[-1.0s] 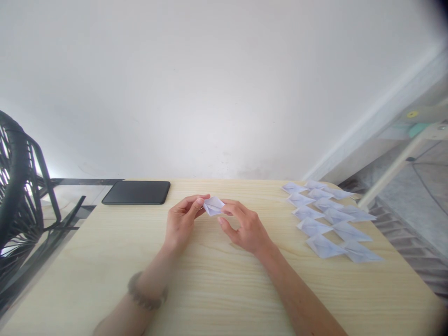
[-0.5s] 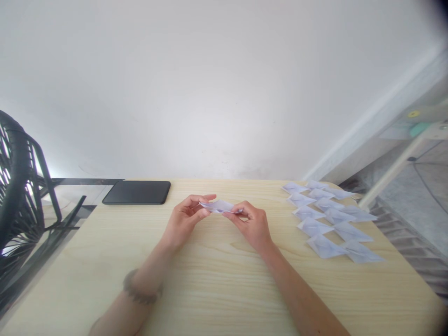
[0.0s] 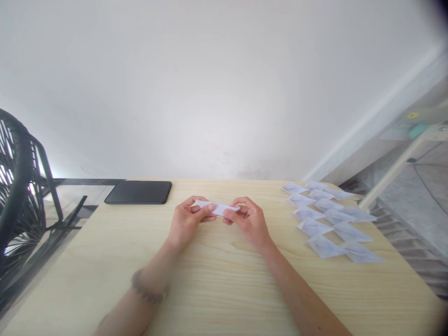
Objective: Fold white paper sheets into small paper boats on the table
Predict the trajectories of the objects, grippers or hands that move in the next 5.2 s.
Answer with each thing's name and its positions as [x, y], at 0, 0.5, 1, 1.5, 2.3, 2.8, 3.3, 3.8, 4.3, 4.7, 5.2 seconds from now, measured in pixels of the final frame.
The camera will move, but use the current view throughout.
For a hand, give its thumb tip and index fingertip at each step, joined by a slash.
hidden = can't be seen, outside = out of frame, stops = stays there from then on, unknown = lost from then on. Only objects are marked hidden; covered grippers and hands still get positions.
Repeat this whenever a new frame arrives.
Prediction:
white folded paper boat: [218, 208] [221, 210] [219, 212] [218, 214] [221, 223] [215, 225] [216, 224] [218, 222] [220, 235] stops
left hand: [213, 207]/[209, 204] [215, 217]/[222, 213] [216, 214]/[219, 214] [212, 215]/[213, 213] [217, 251]/[218, 225] [213, 245]/[213, 226] [212, 245]/[211, 227] [211, 228]/[208, 224] [212, 236]/[214, 232] [216, 236]/[217, 234] [212, 236]/[215, 231]
right hand: [228, 212]/[232, 207] [231, 208]/[227, 209] [226, 218]/[218, 215] [227, 215]/[223, 214] [227, 243]/[220, 226] [225, 242]/[219, 227] [226, 243]/[220, 227] [229, 233]/[225, 229] [228, 240]/[223, 237] [226, 236]/[223, 235] [226, 235]/[224, 236]

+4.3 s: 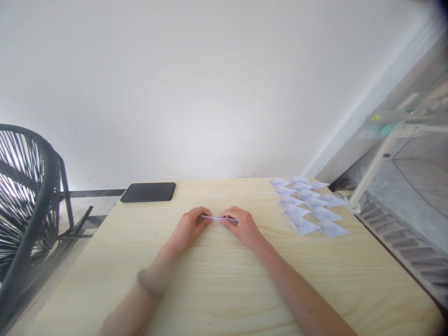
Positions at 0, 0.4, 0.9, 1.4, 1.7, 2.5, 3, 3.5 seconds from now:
right hand: [223, 222]/[219, 219] [221, 219]/[220, 219] [221, 218]/[220, 220] [226, 214]/[222, 217] [228, 211]/[223, 219] [223, 217]/[219, 216] [225, 216]/[219, 214] [224, 224]/[221, 222]

